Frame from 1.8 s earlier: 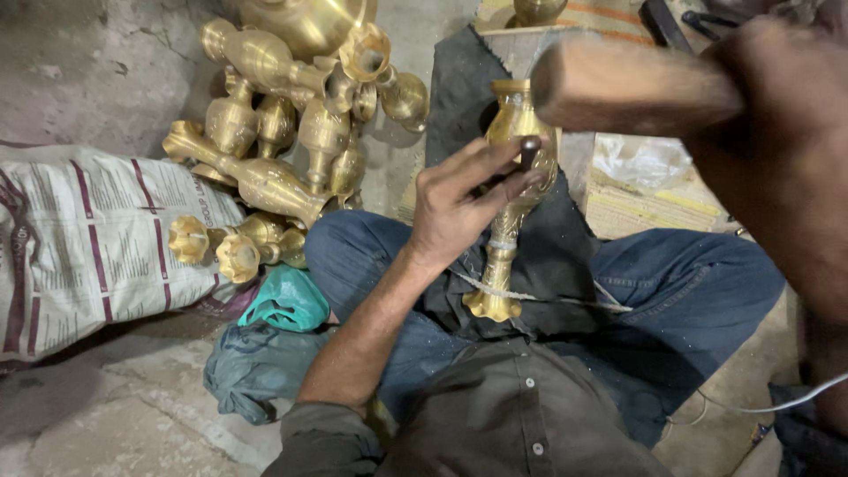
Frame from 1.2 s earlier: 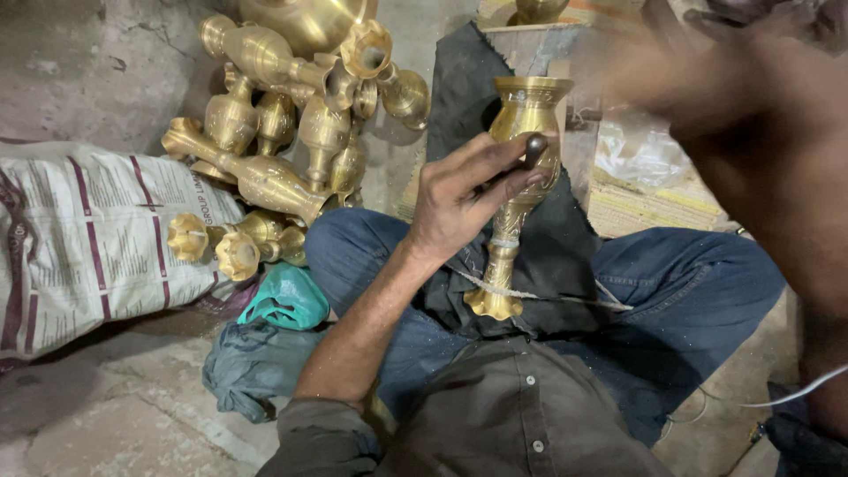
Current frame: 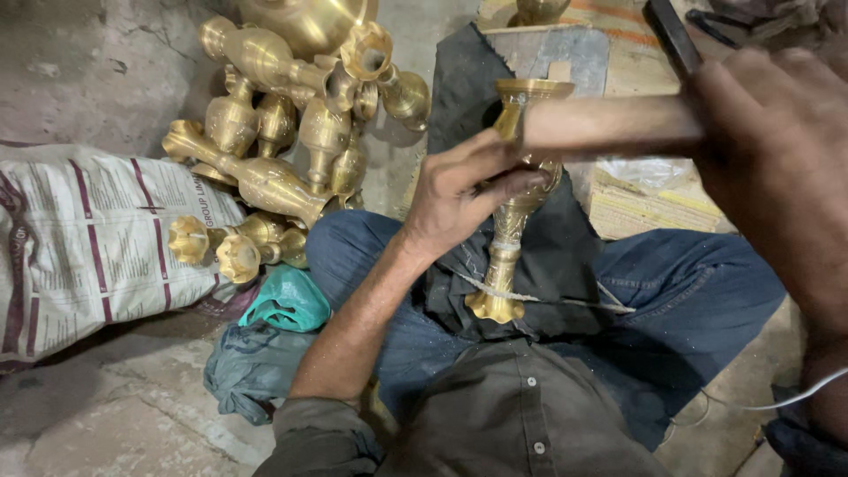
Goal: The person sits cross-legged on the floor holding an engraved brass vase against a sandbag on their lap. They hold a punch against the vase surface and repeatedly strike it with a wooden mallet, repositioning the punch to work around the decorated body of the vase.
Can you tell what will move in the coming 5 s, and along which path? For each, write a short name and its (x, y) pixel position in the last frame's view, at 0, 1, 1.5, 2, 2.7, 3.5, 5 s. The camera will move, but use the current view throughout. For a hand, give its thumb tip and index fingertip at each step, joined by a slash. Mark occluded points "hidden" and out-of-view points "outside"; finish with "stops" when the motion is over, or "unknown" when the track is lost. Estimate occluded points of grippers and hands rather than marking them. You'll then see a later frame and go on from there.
wooden mallet: (623, 126) (665, 111) (632, 138) (574, 129) (636, 131) (720, 169) (682, 175)
dark metal punch: (519, 159) (544, 153) (533, 166) (458, 109) (568, 148) (579, 158) (581, 163)
left hand: (531, 186)/(530, 151) (524, 186)/(537, 145) (521, 188)/(531, 147) (484, 137)/(489, 94) (541, 181)/(569, 137) (545, 181)/(579, 141) (551, 190)/(589, 147)
right hand: (702, 132)/(708, 104) (672, 136)/(706, 93) (681, 151)/(715, 119) (534, 212)/(575, 89) (631, 173)/(667, 124) (728, 188)/(759, 186) (700, 213)/(721, 197)

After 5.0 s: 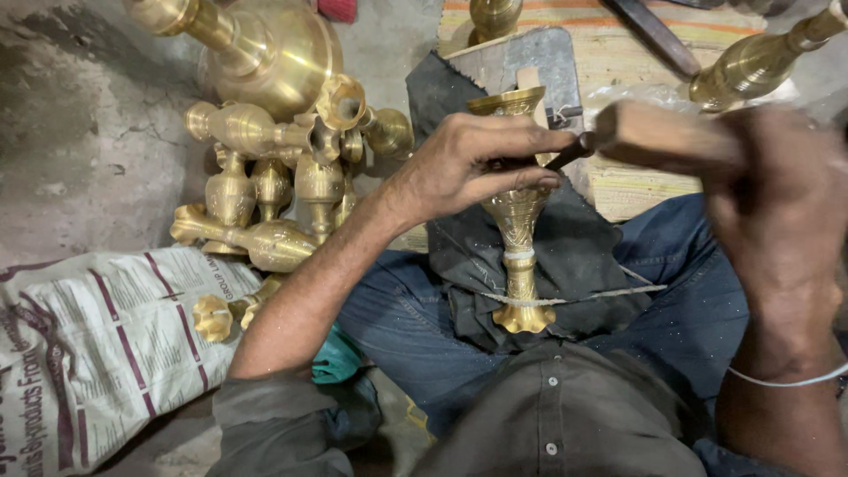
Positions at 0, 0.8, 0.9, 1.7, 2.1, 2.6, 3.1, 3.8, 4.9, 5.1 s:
wooden mallet: (673, 140) (680, 147) (780, 150) (772, 155) (760, 157) (596, 86) (543, 77) (471, 78) (498, 86) (494, 89)
dark metal punch: (568, 154) (575, 159) (580, 159) (585, 170) (588, 165) (445, 135) (467, 126) (477, 162) (479, 170) (481, 172)
engraved brass vase: (515, 212) (515, 212) (515, 212) (515, 212) (515, 212) (515, 212) (520, 181) stops
left hand: (545, 186)/(573, 137) (551, 187)/(585, 142) (551, 190)/(585, 141) (557, 198)/(593, 159) (561, 194)/(598, 150) (472, 143)/(452, 113) (502, 134)/(478, 113) (502, 141)/(484, 147) (502, 145)/(480, 146) (506, 142)/(489, 151)
right hand: (701, 173)/(718, 154) (702, 157)/(734, 165) (705, 152)/(742, 155) (699, 170)/(728, 166) (693, 157)/(736, 144) (585, 157)/(609, 43) (552, 170)/(538, 67) outside (598, 3)/outside (550, 7)/outside

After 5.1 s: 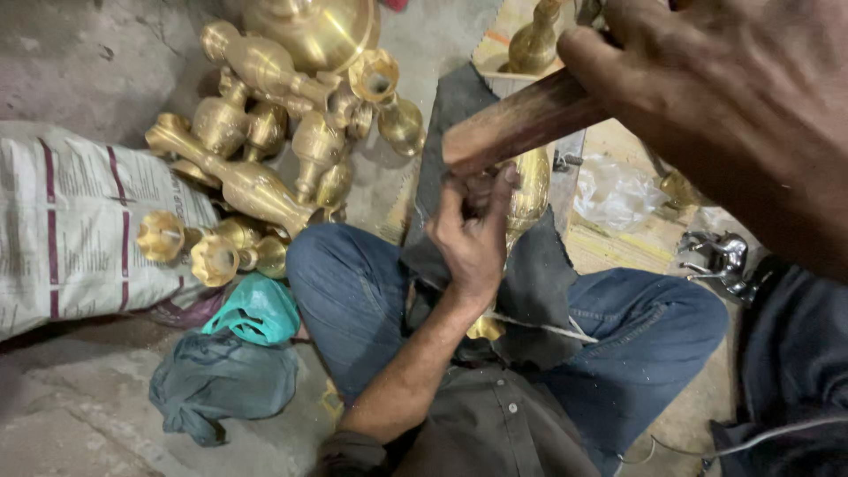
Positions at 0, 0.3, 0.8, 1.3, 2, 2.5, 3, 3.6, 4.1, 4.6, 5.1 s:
wooden mallet: (523, 122) (503, 118) (527, 133) (517, 128) (515, 115) (537, 132) (515, 107) (515, 127) (533, 158) (567, 115) (589, 118)
dark metal punch: (478, 193) (482, 172) (480, 196) (486, 181) (483, 177) (486, 190) (480, 180) (476, 192) (462, 224) (448, 256) (463, 298)
engraved brass vase: (523, 209) (523, 209) (523, 209) (523, 209) (523, 209) (523, 209) (523, 209) (523, 209) (523, 209) (505, 213) (518, 209)
left hand: (509, 175)/(491, 178) (509, 178)/(493, 178) (508, 183)/(487, 174) (508, 186)/(487, 175) (510, 185)/(489, 183) (507, 185)/(485, 178) (500, 198)/(478, 176) (502, 201)/(476, 189) (498, 212)/(475, 198) (476, 254)/(466, 253) (495, 295)/(497, 271)
right hand: (592, 73)/(589, 40) (604, 95)/(606, 52) (613, 93)/(601, 49) (610, 95)/(606, 52) (621, 99)/(614, 69) (613, 110)/(606, 76) (611, 114)/(606, 84) (622, 111)/(619, 93) (611, 129)/(609, 93) (531, 162)/(535, 123) (549, 158)/(560, 147)

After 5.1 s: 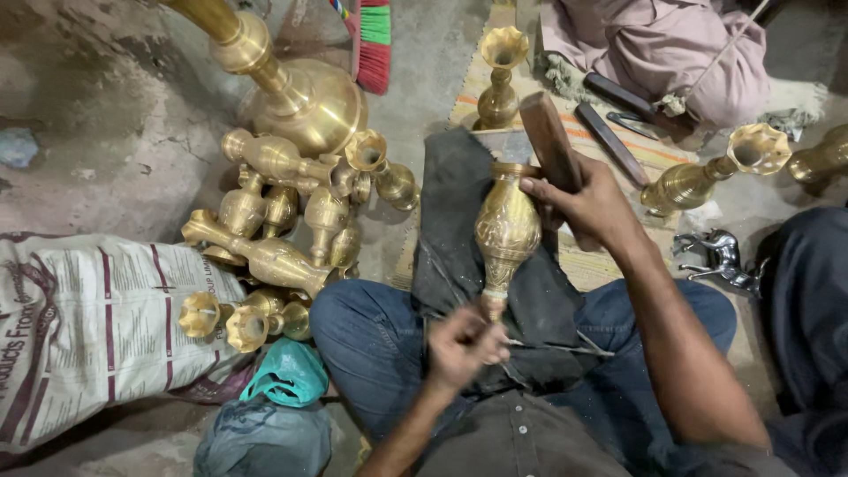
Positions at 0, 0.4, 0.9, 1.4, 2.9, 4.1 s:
wooden mallet: (554, 151) (570, 166) (599, 153) (595, 149) (642, 105) (628, 142)
dark metal punch: (474, 331) (465, 277) (536, 188) stops
left hand: (504, 323)/(501, 300) (485, 291)/(482, 270) (538, 214)/(535, 179) (533, 213)/(537, 181) stops
right hand: (526, 190)/(536, 180) (540, 199)/(549, 190) (596, 201)/(619, 162) (612, 186)/(626, 148) (631, 180)/(642, 159) (631, 204)/(647, 172)

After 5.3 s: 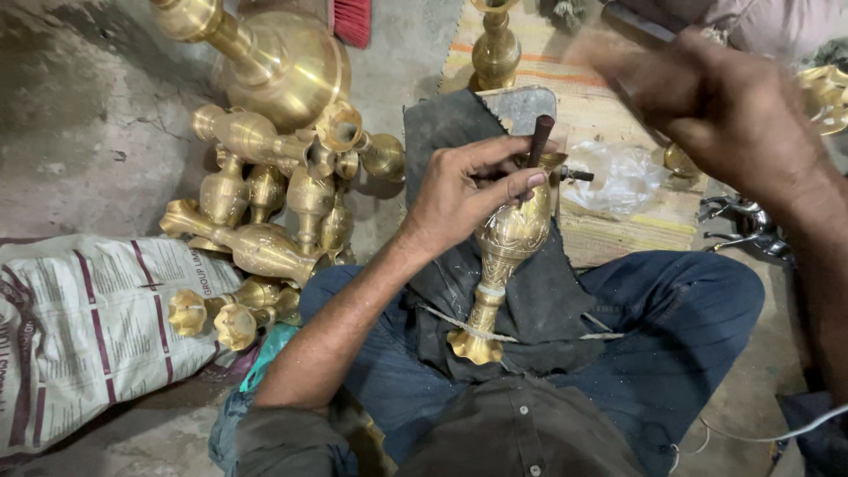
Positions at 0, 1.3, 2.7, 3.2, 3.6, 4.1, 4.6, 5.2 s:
wooden mallet: (636, 69) (617, 87) (549, 58) (561, 84) (564, 51) (559, 85) (563, 35) (558, 88)
dark metal punch: (538, 143) (534, 145) (509, 140) (513, 144) (514, 138) stops
left hand: (535, 181)/(538, 146) (531, 180)/(537, 148) (525, 169)/(504, 142) (526, 165)/(507, 136) stops
right hand: (647, 118)/(675, 87) (652, 122)/(682, 84) (616, 57)/(634, 16) (621, 70)/(638, 44) (632, 82)/(642, 41) (621, 77)/(631, 49) (621, 84)/(643, 38) (610, 93)/(627, 59)

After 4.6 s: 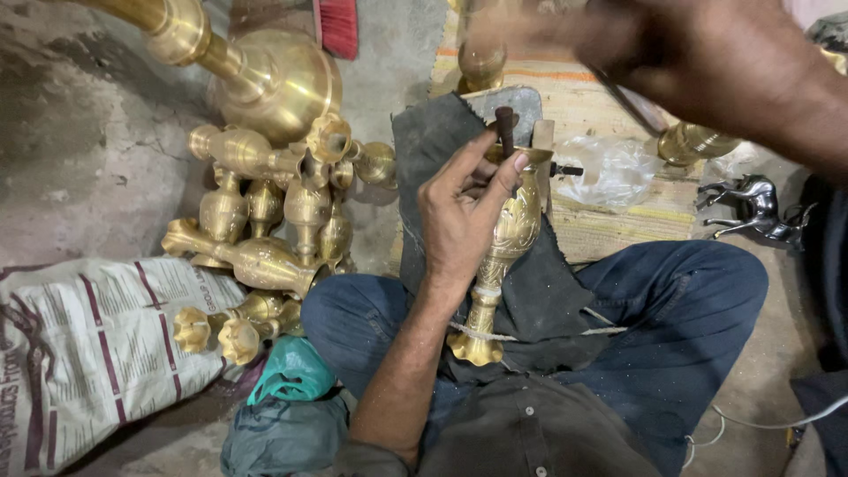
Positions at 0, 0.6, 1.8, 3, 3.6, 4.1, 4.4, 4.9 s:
wooden mallet: (543, 32) (542, 84) (540, 42) (572, 29) (532, 101) (562, 97) (553, 101) (601, 105)
dark metal punch: (506, 134) (508, 140) (508, 139) (509, 142) (511, 145) (419, 181) (500, 142) (516, 145)
left hand: (518, 164)/(498, 132) (520, 164)/(500, 132) (520, 171)/(508, 131) (516, 173)/(511, 137) (514, 177)/(513, 147) (438, 184)/(431, 149) (508, 176)/(508, 136) (518, 181)/(511, 146)
right hand: (604, 76)/(623, 30) (594, 86)/(608, 52) (614, 74)/(627, 64) (612, 108)/(610, 64) (584, 110)/(593, 70) (522, 151)/(537, 156) (522, 154)/(535, 145) (607, 139)/(624, 101)

